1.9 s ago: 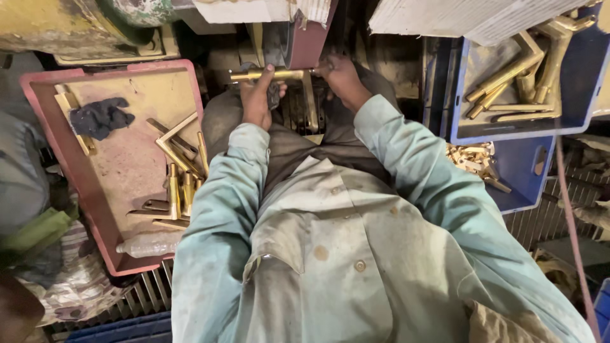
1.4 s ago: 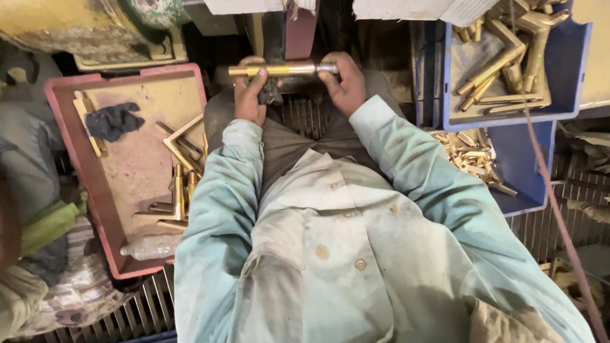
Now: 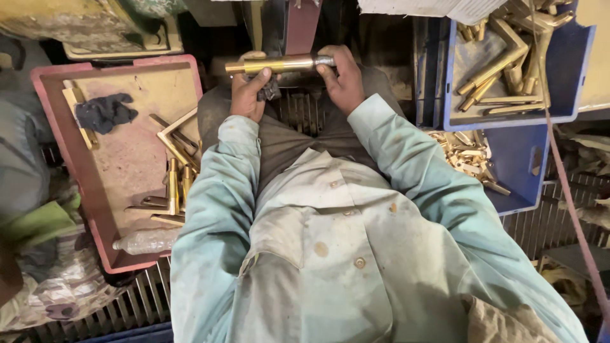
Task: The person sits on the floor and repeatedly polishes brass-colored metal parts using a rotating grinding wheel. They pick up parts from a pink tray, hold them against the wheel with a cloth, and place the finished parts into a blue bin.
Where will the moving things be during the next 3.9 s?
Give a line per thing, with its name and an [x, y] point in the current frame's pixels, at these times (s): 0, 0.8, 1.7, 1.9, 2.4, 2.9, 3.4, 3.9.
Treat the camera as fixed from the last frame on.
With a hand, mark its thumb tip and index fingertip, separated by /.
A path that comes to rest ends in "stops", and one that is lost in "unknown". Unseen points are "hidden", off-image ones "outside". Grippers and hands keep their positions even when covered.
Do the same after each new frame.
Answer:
brass L-shaped lever handle: [276, 65] [273, 74] [259, 64] [257, 78] [248, 95] [219, 108] [253, 110] [296, 136]
short steel holding rod: [325, 61] [310, 68] [333, 75] [342, 116] [334, 142] [353, 126] [324, 118] [342, 110]
small dark gray rag: [269, 90] [267, 94] [253, 87] [252, 97] [242, 110] [224, 111] hidden hidden
left hand: [269, 69]/[261, 55] [262, 66]/[263, 71] [252, 59]/[248, 47] [238, 50]/[242, 46] [235, 73]/[236, 51] [209, 65]/[225, 58] [267, 84]/[267, 77] [311, 104]/[313, 98]
right hand: [321, 67]/[323, 55] [313, 58]/[315, 65] [329, 80]/[332, 68] [335, 120]/[346, 107] [325, 150]/[334, 127] [340, 136]/[338, 131] [304, 128]/[302, 115] [319, 113]/[330, 112]

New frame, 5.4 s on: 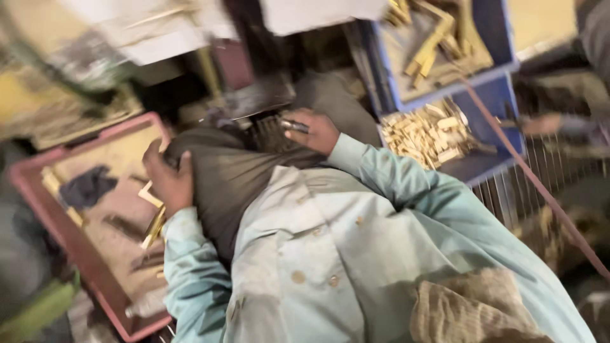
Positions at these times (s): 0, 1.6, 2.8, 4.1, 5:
brass L-shaped lever handle: hidden [489, 38] [240, 121] [247, 126] [218, 96]
short steel holding rod: [295, 126] [525, 26] [290, 110] [291, 129] [268, 79]
left hand: [188, 155]/[157, 140] [214, 117]/[205, 89] [235, 113]/[222, 104] [245, 127]/[241, 109] [194, 96]/[195, 91]
right hand: [289, 135]/[286, 118] [513, 34]/[526, 34] [279, 125]/[274, 112] [279, 129]/[273, 128] [262, 86]/[261, 77]

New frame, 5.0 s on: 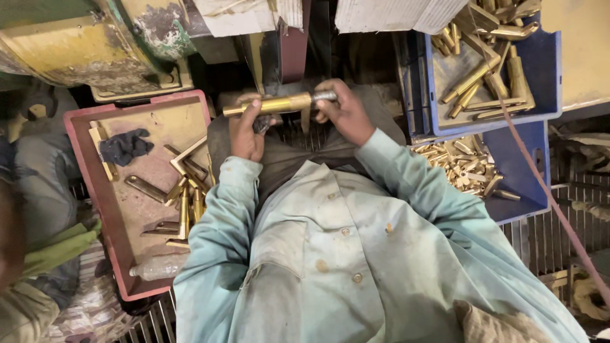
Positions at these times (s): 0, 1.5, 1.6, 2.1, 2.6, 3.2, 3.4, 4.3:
brass L-shaped lever handle: [276, 105] [278, 92] [278, 91] [278, 96] [281, 103] [278, 83] stops
short steel holding rod: [325, 96] [317, 83] [318, 82] [323, 89] [339, 100] [319, 75] [318, 75] [320, 70]
small dark gray rag: [262, 123] [268, 107] [268, 107] [268, 111] [268, 122] [268, 99] stops
left hand: [256, 102]/[256, 97] [258, 84]/[263, 87] [259, 84]/[263, 87] [260, 89]/[263, 88] [268, 106]/[263, 95] [264, 80]/[263, 77] stops
right hand: [319, 103]/[319, 93] [308, 85]/[309, 83] [307, 84]/[309, 83] [315, 94]/[318, 86] [330, 111]/[337, 95] [312, 83]/[315, 76] [311, 81]/[314, 76] [312, 75]/[314, 70]

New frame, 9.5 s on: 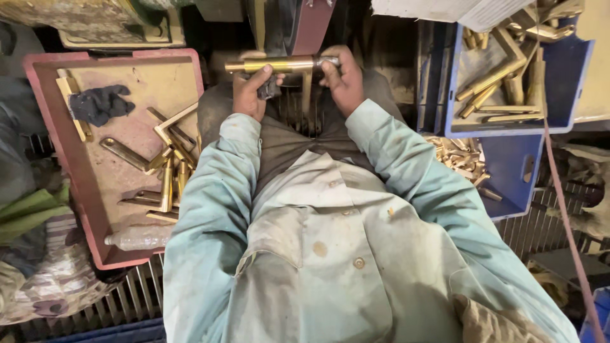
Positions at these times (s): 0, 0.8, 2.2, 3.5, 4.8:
brass L-shaped lever handle: [279, 65] [280, 73] [271, 75] [287, 110] [278, 70]
short steel holding rod: [329, 61] [316, 70] [307, 71] [340, 153] [322, 65]
small dark gray rag: [268, 89] [271, 93] [262, 96] [239, 98] [268, 93]
left hand: [269, 67]/[264, 58] [268, 63]/[271, 68] [260, 67]/[261, 72] [268, 100]/[270, 86] [263, 63]/[265, 67]
right hand: [325, 62]/[324, 57] [318, 61]/[319, 69] [313, 63]/[312, 65] [323, 156]/[321, 147] [313, 63]/[314, 65]

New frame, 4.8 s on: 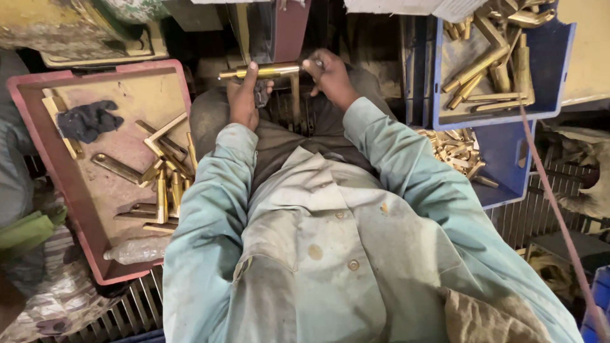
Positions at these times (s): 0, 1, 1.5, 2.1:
brass L-shaped lever handle: [270, 71] [259, 85] [187, 85] [189, 197]
short steel holding rod: [315, 64] [300, 104] [295, 103] [303, 110]
small dark gray rag: [260, 94] [249, 97] [181, 101] [110, 153]
left hand: [254, 64]/[256, 68] [240, 66]/[240, 67] [162, 70]/[155, 65] [136, 138]/[111, 127]
right hand: [305, 62]/[307, 64] [299, 103]/[298, 104] [304, 106]/[304, 111] [313, 112]/[313, 116]

